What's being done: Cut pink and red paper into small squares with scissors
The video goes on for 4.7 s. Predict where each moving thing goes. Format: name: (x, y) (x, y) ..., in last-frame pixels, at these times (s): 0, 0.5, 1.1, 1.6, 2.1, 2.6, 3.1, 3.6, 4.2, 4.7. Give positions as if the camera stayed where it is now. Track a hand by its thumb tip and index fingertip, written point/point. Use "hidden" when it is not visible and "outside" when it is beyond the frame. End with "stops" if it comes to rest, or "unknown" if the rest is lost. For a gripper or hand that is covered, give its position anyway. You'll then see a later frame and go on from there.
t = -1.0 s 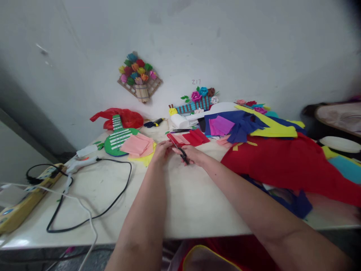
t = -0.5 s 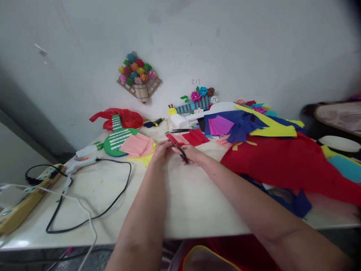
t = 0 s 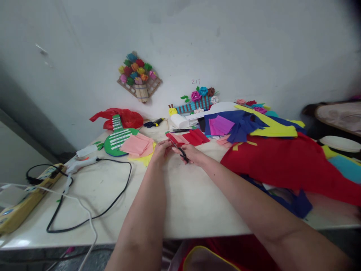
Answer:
black-handled scissors: (180, 151) (180, 150) (180, 149) (179, 149) (178, 148) (179, 148) (193, 143) (203, 139) (208, 144) (208, 144)
left hand: (173, 144)/(170, 143) (173, 144)/(170, 143) (173, 144)/(171, 144) (173, 144)/(169, 144) (173, 144)/(170, 145) (172, 145)/(168, 144) (163, 139)/(162, 141) (167, 139)/(165, 140) (178, 143)/(177, 143) (181, 142)/(182, 143)

